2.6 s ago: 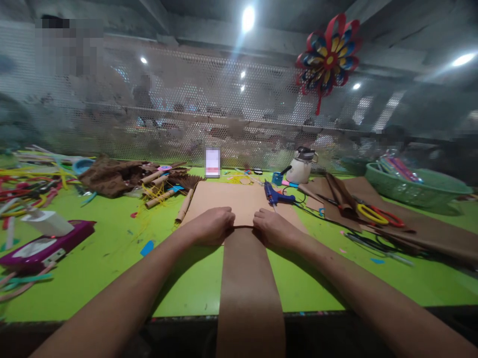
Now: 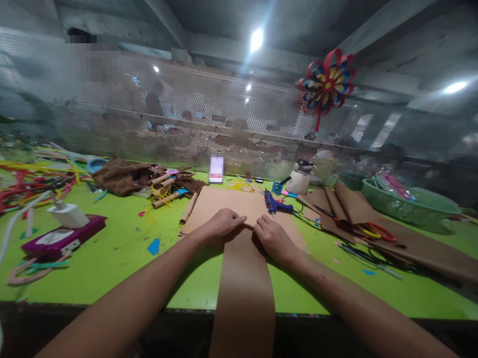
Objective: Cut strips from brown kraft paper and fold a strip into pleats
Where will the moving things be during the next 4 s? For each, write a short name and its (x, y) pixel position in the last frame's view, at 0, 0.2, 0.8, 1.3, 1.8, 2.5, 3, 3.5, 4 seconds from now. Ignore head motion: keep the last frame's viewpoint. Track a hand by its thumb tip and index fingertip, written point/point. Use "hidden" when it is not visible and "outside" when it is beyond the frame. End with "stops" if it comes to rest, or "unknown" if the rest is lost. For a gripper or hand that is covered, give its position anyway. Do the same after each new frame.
brown kraft paper strip: (246, 290) (247, 287) (247, 280) (249, 279) (251, 278) (255, 270) (254, 269) (254, 273) (259, 279)
left hand: (247, 223)/(237, 231) (249, 225)/(237, 231) (251, 228)/(247, 232) (253, 226)/(246, 236) (256, 227)/(247, 238) (252, 223)/(249, 232) (244, 227)/(235, 234) (244, 223)/(239, 228) (250, 226)/(242, 232)
right hand: (257, 232)/(257, 235) (257, 231)/(257, 236) (254, 227)/(258, 232) (255, 226)/(258, 229) (254, 227)/(254, 230) (260, 219)/(260, 225) (263, 219)/(265, 229) (262, 220)/(263, 229) (262, 223)/(264, 232)

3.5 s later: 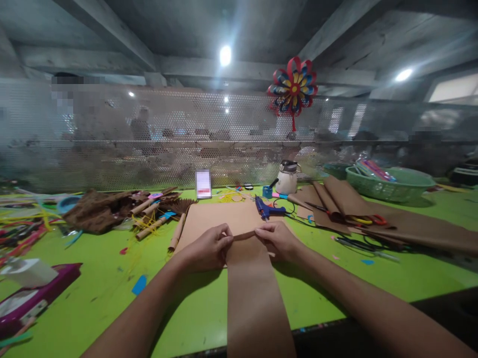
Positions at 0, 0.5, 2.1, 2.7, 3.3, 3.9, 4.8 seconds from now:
brown kraft paper strip: (255, 293) (262, 299) (296, 312) (256, 320) (292, 311) (305, 313) (263, 302)
left hand: (237, 240)/(233, 245) (243, 242)/(236, 250) (236, 246)/(238, 249) (231, 251)/(234, 251) (225, 256)/(228, 256) (237, 239)/(225, 253) (243, 244)/(240, 251)

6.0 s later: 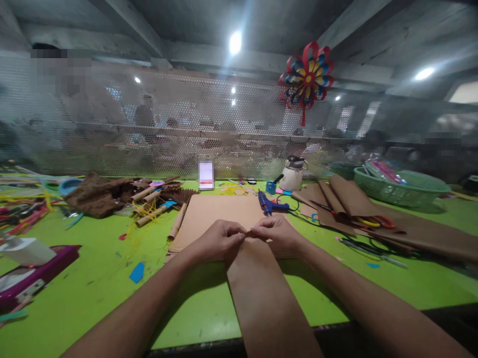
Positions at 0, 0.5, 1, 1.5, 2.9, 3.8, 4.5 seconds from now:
brown kraft paper strip: (265, 296) (268, 297) (274, 298) (269, 289) (265, 306) (303, 294) (300, 295)
left hand: (246, 238)/(247, 245) (246, 238)/(235, 248) (246, 241)/(236, 252) (239, 238)/(236, 241) (237, 241)/(240, 246) (228, 238)/(231, 241) (233, 236)/(225, 244)
right hand: (254, 231)/(255, 238) (250, 234)/(255, 239) (255, 234)/(261, 237) (262, 219)/(265, 231) (246, 238)/(244, 239) (256, 238)/(256, 245) (252, 238)/(252, 244)

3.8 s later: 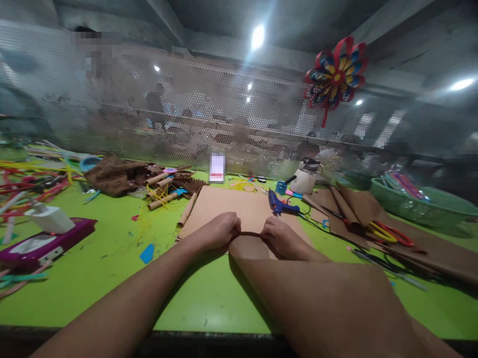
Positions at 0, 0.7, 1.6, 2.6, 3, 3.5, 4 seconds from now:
brown kraft paper strip: (310, 298) (308, 299) (298, 303) (286, 322) (257, 293) (272, 291) (278, 291)
left hand: (236, 232)/(239, 235) (244, 231)/(234, 237) (252, 234)/(244, 240) (254, 235)/(250, 241) (248, 239)/(243, 244) (252, 235)/(245, 242) (253, 234)/(243, 243)
right hand: (264, 235)/(263, 242) (261, 235)/(261, 241) (254, 236)/(251, 231) (258, 240)/(260, 243) (265, 235)/(271, 243) (272, 218)/(274, 233) (267, 225)/(271, 236)

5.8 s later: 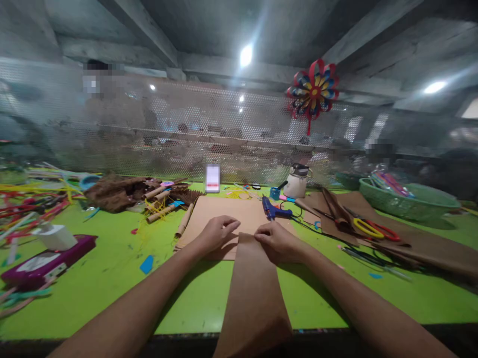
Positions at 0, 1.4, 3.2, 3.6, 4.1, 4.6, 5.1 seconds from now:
brown kraft paper strip: (255, 294) (262, 304) (239, 303) (245, 296) (248, 292) stops
left hand: (242, 227)/(244, 230) (235, 245)/(239, 249) (241, 239)/(235, 246) (246, 237)/(233, 247) (249, 234)/(246, 243) (249, 234)/(248, 238) (249, 233)/(251, 240)
right hand: (255, 239)/(259, 247) (262, 245)/(264, 249) (256, 246)/(255, 250) (256, 239)/(250, 239) (253, 234)/(256, 239) (257, 227)/(266, 242) (257, 228)/(264, 242)

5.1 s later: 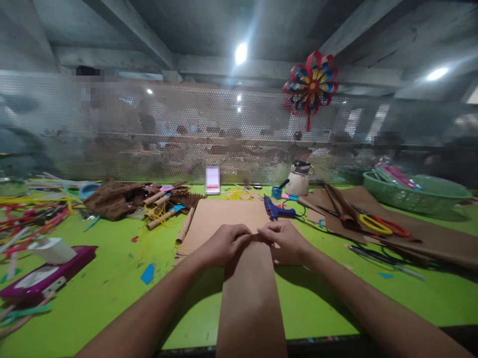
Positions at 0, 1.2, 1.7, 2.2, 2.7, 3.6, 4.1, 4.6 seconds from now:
brown kraft paper strip: (250, 296) (255, 293) (257, 298) (265, 303) (261, 303) (243, 300) (239, 306) (285, 324)
left hand: (251, 236)/(253, 243) (254, 244)/(242, 259) (256, 246)/(246, 257) (250, 241)/(242, 255) (253, 242)/(247, 252) (243, 236)/(232, 245) (257, 249)/(250, 258) (255, 242)/(251, 253)
right hand: (258, 231)/(267, 245) (256, 242)/(258, 250) (258, 247)/(257, 252) (265, 239)/(265, 242) (259, 244)/(264, 252) (261, 236)/(269, 249) (269, 254)/(262, 251) unknown

